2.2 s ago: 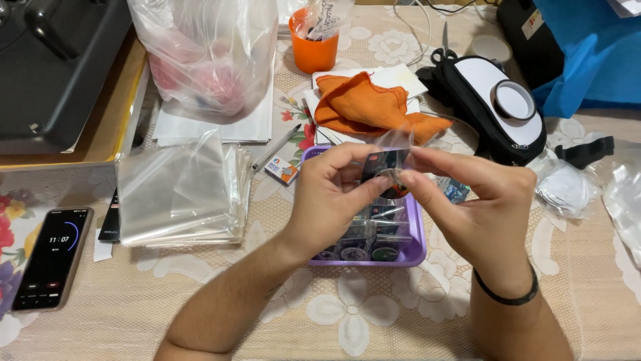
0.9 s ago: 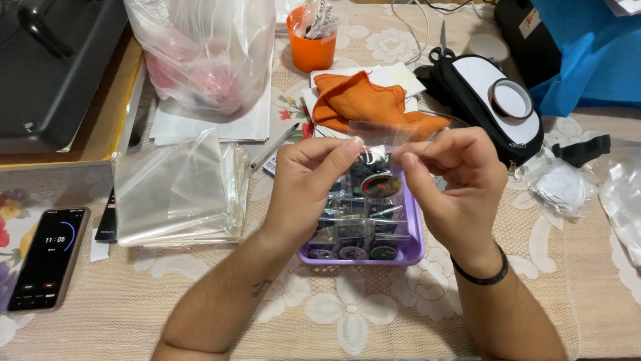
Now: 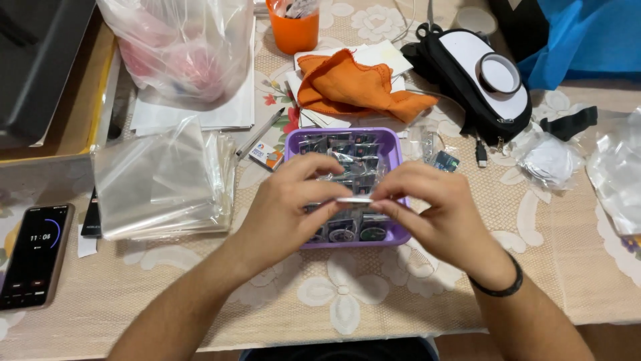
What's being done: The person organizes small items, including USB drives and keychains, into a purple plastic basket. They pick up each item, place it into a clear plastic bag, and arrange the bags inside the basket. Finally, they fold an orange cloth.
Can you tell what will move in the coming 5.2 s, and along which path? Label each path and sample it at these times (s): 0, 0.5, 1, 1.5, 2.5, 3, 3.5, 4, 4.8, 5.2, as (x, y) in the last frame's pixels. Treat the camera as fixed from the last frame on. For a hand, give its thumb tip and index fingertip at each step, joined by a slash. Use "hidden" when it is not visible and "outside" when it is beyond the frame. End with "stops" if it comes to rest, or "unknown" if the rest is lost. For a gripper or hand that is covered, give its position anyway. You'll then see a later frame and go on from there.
small clear bag with round badge and dark card: (355, 202) (342, 222) (343, 222) (339, 228) stops
small stack of dark printed cards: (446, 163) (446, 163) (446, 163) (446, 163) (446, 163) (428, 177) (381, 238) (380, 244) stops
small empty clear plastic bags: (421, 142) (421, 142) (421, 142) (421, 142) (421, 142) (421, 142) (421, 142) (421, 142) (419, 129) (382, 139)
left hand: (344, 204)/(351, 196) (332, 237)/(330, 233) (340, 239)/(333, 236) (336, 265)/(323, 200) (295, 242)/(292, 209) (298, 242)/(292, 212) (298, 242)/(294, 213) (296, 242)/(293, 213) (284, 198)/(276, 166) (381, 156)/(352, 135)
right hand: (370, 208)/(371, 201) (355, 233)/(354, 228) (352, 238)/(350, 233) (356, 268)/(355, 213) (450, 176)/(459, 164) (439, 169)/(443, 167) (397, 254)/(398, 249) (420, 195)/(415, 185) (423, 118)/(429, 112) (403, 121)/(400, 93)

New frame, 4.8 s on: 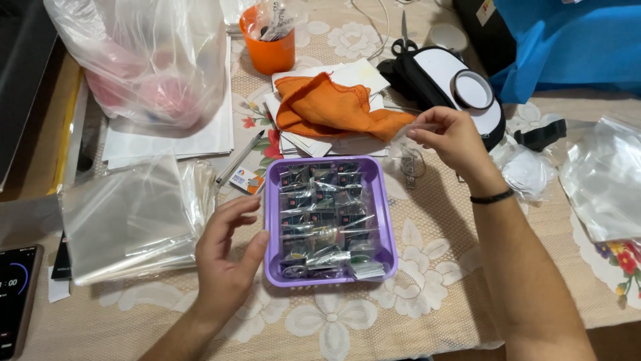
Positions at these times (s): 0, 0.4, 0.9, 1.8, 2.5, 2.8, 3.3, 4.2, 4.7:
small empty clear plastic bags: (403, 146) (366, 168) (339, 176) (350, 196) (335, 190) (361, 213) (360, 233) (396, 192) (368, 206)
left hand: (269, 232)/(258, 199) (365, 188)/(335, 168) (344, 198)/(349, 182) (344, 188)/(362, 180) (335, 204)/(306, 142) (354, 231)/(337, 175) (358, 244)/(362, 219) (371, 244)/(365, 220) (358, 242)/(358, 223)
right hand: (406, 136)/(411, 131) (385, 149)/(381, 120) (393, 141)/(400, 129) (372, 220)/(356, 187) (348, 212)/(370, 162) (362, 259)/(383, 224) (375, 232)/(373, 225) (405, 199)/(409, 170) (378, 216)/(373, 196)

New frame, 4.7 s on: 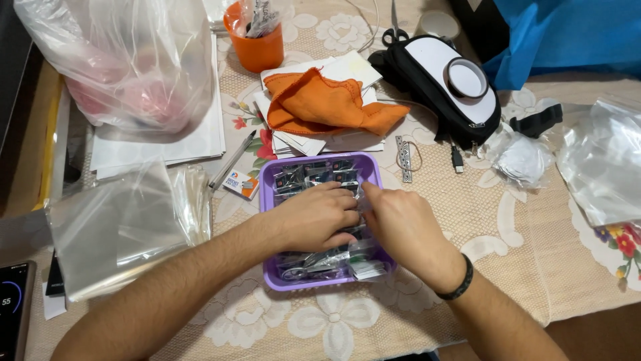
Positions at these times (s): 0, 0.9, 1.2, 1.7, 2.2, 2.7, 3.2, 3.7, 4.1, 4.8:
small empty clear plastic bags: (363, 206) (361, 220) (361, 220) (361, 220) hidden hidden hidden hidden hidden hidden
clear pen with black tip: (232, 159) (232, 159) (239, 154) (250, 146) (371, 241) (375, 226) stops
thin metal tweezers: (219, 175) (219, 175) (219, 175) (219, 175) (219, 175) (219, 175) (246, 154) (296, 171) (384, 201) hidden
small white and orange staple box: (240, 183) (240, 183) (240, 183) (240, 183) (240, 183) (240, 183) (240, 183) (240, 183) (240, 183) (313, 194)
left hand: (355, 242)/(354, 223) (368, 200)/(369, 197) (285, 158)/(295, 147) (238, 159)/(235, 153) (360, 204)/(356, 215) (329, 182)/(364, 183) (253, 180)/(240, 155) (290, 141)/(285, 139) (358, 189)/(364, 171) (223, 168)/(228, 166)
right hand: (373, 214)/(367, 195) (398, 184)/(403, 163) (386, 175)/(385, 168) (395, 169)/(392, 165) (392, 170)/(391, 166) (391, 171)/(389, 165) (388, 169)/(387, 163) (388, 177)/(392, 160) (385, 223)/(384, 219) (372, 220)/(366, 196)

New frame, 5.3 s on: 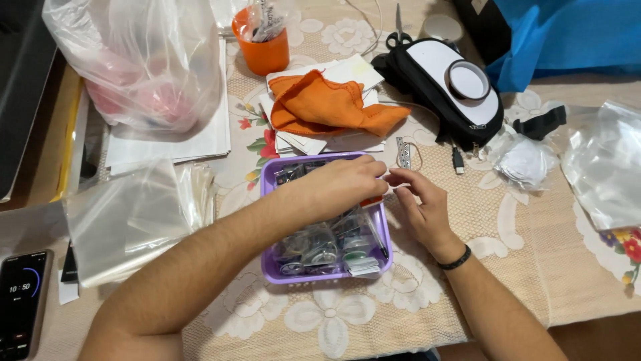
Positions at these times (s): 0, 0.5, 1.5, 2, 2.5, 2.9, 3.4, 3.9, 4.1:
purple plastic basket: (325, 218) (325, 218) (325, 218) (323, 215) (350, 144) outside outside outside outside
small white and orange staple box: (372, 199) (362, 205) (334, 56) outside stops
printed label strips with rubber band: (404, 154) (405, 154) (284, 213) (299, 213) (299, 213) hidden hidden hidden hidden
orange plastic cup holding packets: (263, 46) (263, 46) (263, 46) (263, 46) (263, 46) (263, 46) (263, 46) (251, 33) (238, 29)
left hand: (366, 193)/(374, 196) (338, 205)/(380, 197) (262, 214)/(263, 196) (262, 227)/(266, 205) (228, 196)/(268, 146) (301, 176)/(307, 158) (280, 67)/(259, 59) (261, 49)/(253, 43) (248, 43)/(245, 36)
right hand: (400, 184)/(393, 166) (395, 170)/(418, 154) (302, 209)/(301, 198) (378, 256)/(370, 238) (422, 186)/(402, 171) outside outside (376, 4)/(368, 14) (371, 12)/(364, 19)

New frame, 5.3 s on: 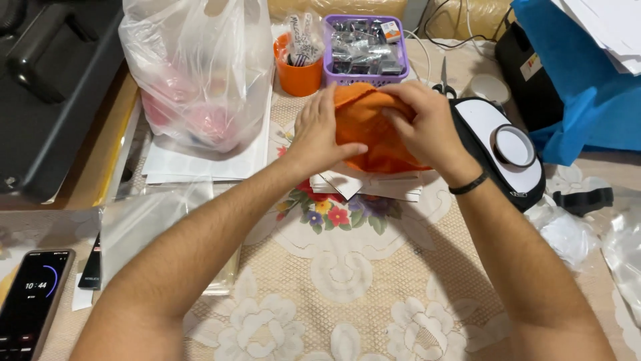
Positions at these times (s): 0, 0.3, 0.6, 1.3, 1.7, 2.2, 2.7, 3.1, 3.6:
orange cloth: (379, 128) (387, 111) (401, 133) (381, 155) (421, 104) (447, 138) (352, 43) (366, 148) (363, 171)
left hand: (365, 148)/(334, 81) (358, 70)/(357, 56) (357, 58)/(348, 36) (315, 78)/(356, 67) (289, 55)/(313, 36) (287, 76)/(259, 76) (232, 62)/(232, 54) (293, 230)/(294, 232) (321, 206)/(305, 166)
right hand: (386, 109)/(377, 90) (433, 109)/(425, 51) (483, 97)/(446, 59) (469, 86)/(439, 89) (506, 42)/(497, 19) (551, 34)/(573, 33) (572, 56)/(548, 41) (471, 172)/(451, 164) (420, 202)/(435, 167)

